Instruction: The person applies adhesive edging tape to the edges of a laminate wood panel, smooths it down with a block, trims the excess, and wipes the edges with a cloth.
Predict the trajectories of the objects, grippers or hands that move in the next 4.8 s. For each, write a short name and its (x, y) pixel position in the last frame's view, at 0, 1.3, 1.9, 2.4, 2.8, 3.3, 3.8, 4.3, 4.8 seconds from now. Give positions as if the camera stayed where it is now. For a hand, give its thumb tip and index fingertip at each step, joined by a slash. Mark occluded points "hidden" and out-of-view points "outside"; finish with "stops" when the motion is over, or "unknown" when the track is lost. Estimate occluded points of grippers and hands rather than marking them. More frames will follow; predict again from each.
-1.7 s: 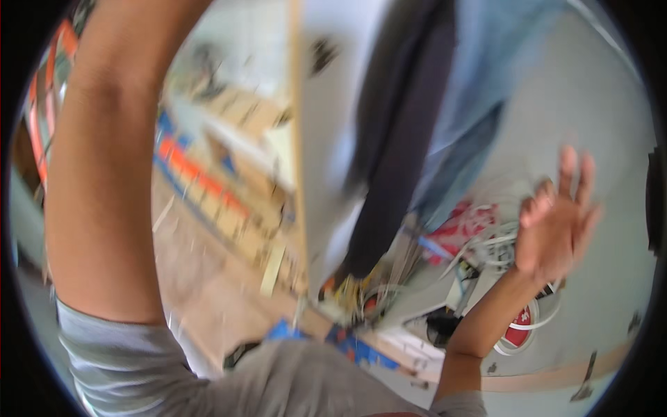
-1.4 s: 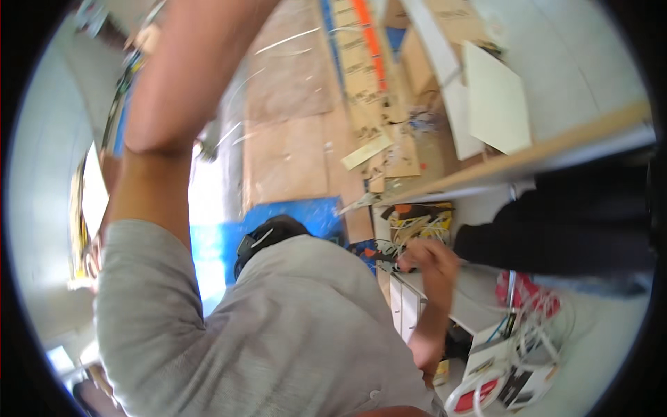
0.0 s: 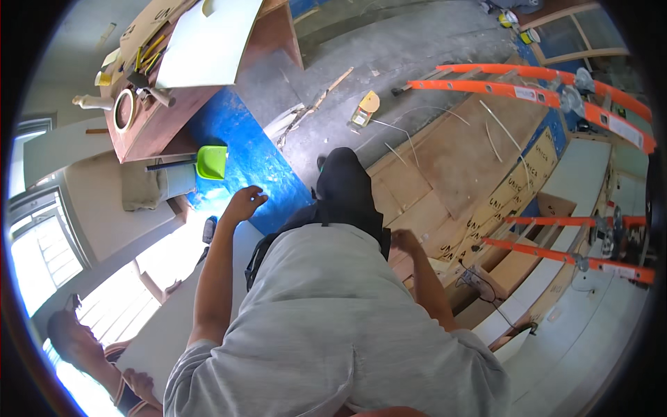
laminate wood panel with printed tan backing: (146, 29) (146, 29) (146, 29) (146, 29) (180, 4) outside outside outside outside
left hand: (267, 199)/(261, 191) outside outside outside outside outside outside outside outside
right hand: (391, 239)/(389, 237) outside/(423, 4) outside outside outside outside outside outside outside

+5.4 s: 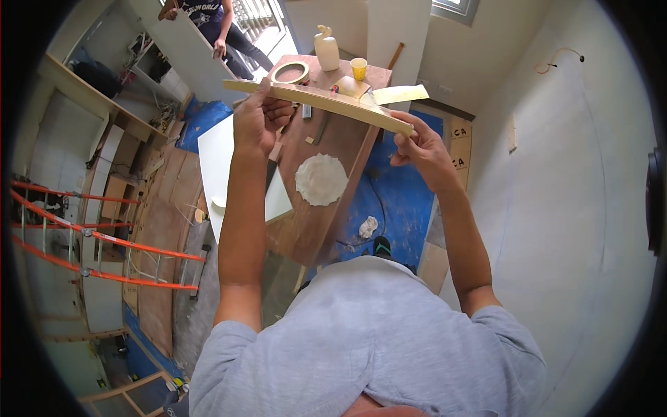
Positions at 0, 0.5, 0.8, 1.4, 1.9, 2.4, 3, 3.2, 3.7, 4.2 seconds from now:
laminate wood panel with printed tan backing: (328, 99) (328, 77) (315, 72) (337, 61) (348, 58) (357, 62) (381, 64) (330, 39) (337, 46) (384, 73)
left hand: (264, 78)/(279, 92) (398, 112)/(405, 88) (376, 91)/(377, 60) (247, 42)/(222, 34) (265, 22)/(265, 10) (285, 25)/(291, 21) (396, 44)/(401, 40) (406, 47)/(411, 44) (408, 63)/(410, 59) (382, 100)/(390, 94)
right hand: (395, 134)/(391, 119) (403, 99)/(405, 82) (397, 86)/(403, 71) (408, 58)/(411, 57) (415, 59)/(419, 63) (415, 65)/(419, 58) (408, 63)/(413, 54) (406, 63)/(412, 54) (397, 81)/(407, 68) (376, 118)/(393, 97)

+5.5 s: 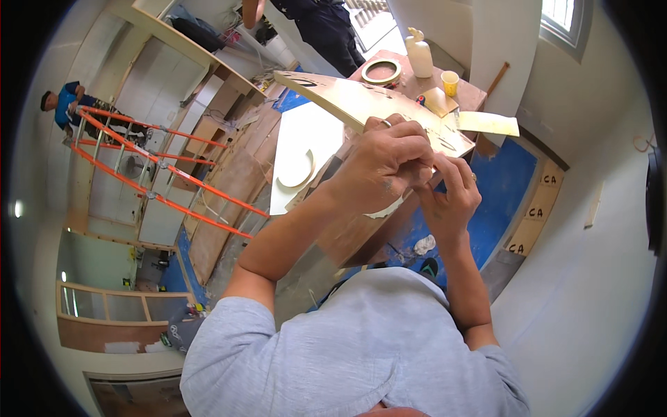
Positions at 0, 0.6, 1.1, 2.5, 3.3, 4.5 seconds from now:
laminate wood panel with printed tan backing: (375, 108) (364, 85) (394, 85) (421, 61) (443, 67) (398, 47)
long wooden sanding block with black sandpaper: (328, 174) (328, 174) (328, 174) (328, 174) (324, 183) (477, 53)
left hand: (422, 173)/(423, 170) (441, 163)/(443, 119) (358, 68)/(350, 38) (340, 85)/(334, 77) (322, 205)/(309, 186) (467, 124)/(451, 67)
right hand: (410, 174)/(432, 156) (440, 140)/(457, 124) (453, 122)/(466, 111) (504, 74)/(511, 76) (527, 42)/(535, 28) (438, 93)/(445, 66)

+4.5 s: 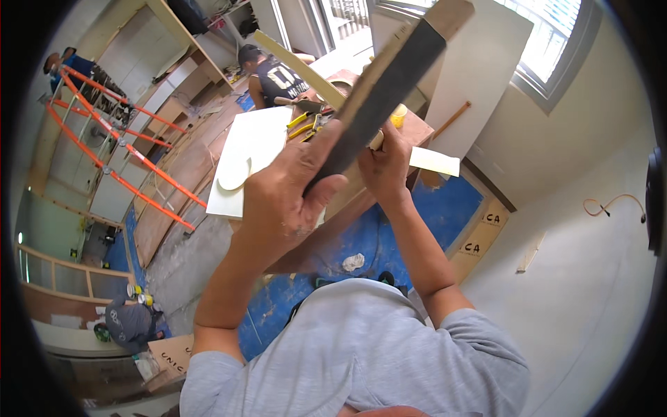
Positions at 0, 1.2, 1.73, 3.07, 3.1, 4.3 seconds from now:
laminate wood panel with printed tan backing: (318, 89) (320, 92) (336, 96) (355, 101) (346, 75) (330, 72)
long wooden sanding block with black sandpaper: (365, 115) (255, 39) (275, 40) (270, 42) (269, 47) (351, 51)
left hand: (344, 181)/(337, 126) (267, 65)/(267, 47) (307, 72)/(315, 50) (319, 71)/(330, 42) (347, 99)/(364, 65) (341, 118)/(359, 82)
right hand: (348, 137)/(360, 112) (352, 120)/(362, 96) (371, 121)/(383, 103) (379, 113)/(393, 95) (381, 114)/(397, 96) (368, 114)/(382, 93)

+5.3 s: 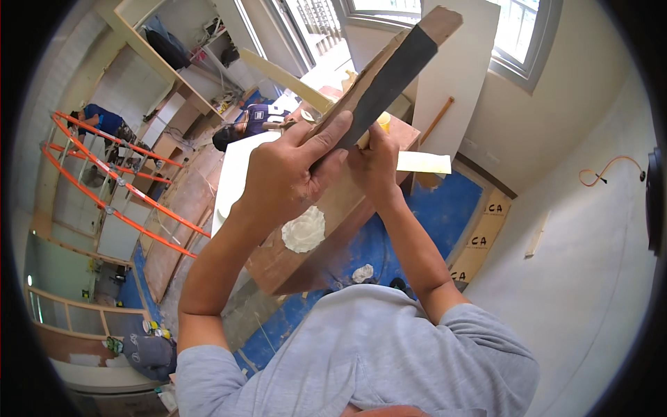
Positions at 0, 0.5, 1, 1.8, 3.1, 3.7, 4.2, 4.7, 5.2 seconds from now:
laminate wood panel with printed tan backing: (307, 96) (312, 87) (328, 100) (315, 105) (332, 114) (336, 111) (317, 105) (313, 115) (302, 126)
long wooden sanding block with black sandpaper: (365, 102) (379, 98) (294, 46) (236, 50) (276, 65) (301, 71) (224, 60) (289, 205) (285, 217)
left hand: (338, 148)/(344, 107) (336, 132)/(349, 97) (291, 70)/(293, 48) (250, 57)/(250, 44) (274, 74)/(275, 52) (298, 98)/(298, 68) (227, 66)/(222, 57) (293, 218)/(282, 206) (289, 218)/(276, 207)
right hand: (335, 135)/(347, 109) (360, 122)/(371, 103) (365, 119)/(379, 102) (359, 123)/(368, 105) (353, 122)/(362, 102) (353, 123)/(363, 102) (360, 123)/(371, 101) (346, 141)/(357, 116) (322, 160)/(333, 132)

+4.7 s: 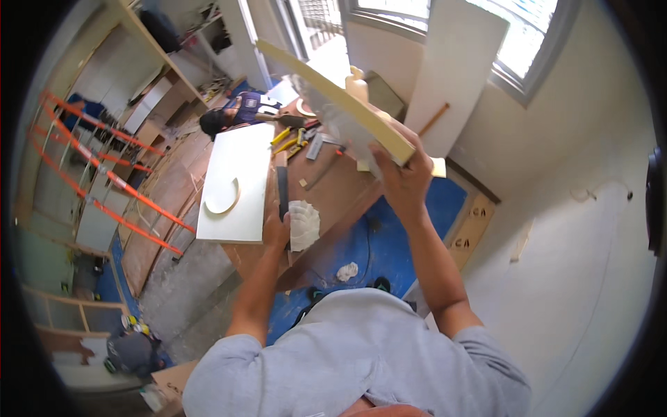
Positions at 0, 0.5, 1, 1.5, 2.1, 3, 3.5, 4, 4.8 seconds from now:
laminate wood panel with printed tan backing: (339, 113) (329, 124) (335, 146) (332, 146) (324, 140) (300, 170) (280, 204) (273, 218) (266, 224)
long wooden sanding block with black sandpaper: (282, 200) (279, 213) (269, 247) stops
left hand: (287, 215)/(275, 201) (282, 215)/(269, 202) (320, 171)/(324, 145) (378, 263)/(385, 235) (253, 98)/(257, 76) (270, 165)/(269, 151) (250, 228)/(245, 207) (254, 247)/(243, 221) (250, 249)/(239, 224)
right hand: (371, 144)/(386, 120) (346, 162)/(362, 133) (328, 191)/(333, 164) (336, 194)/(340, 162) (340, 182)/(344, 158) (311, 231)/(311, 212) (265, 241)/(251, 206) (215, 198)/(211, 175) (220, 186)/(220, 183)

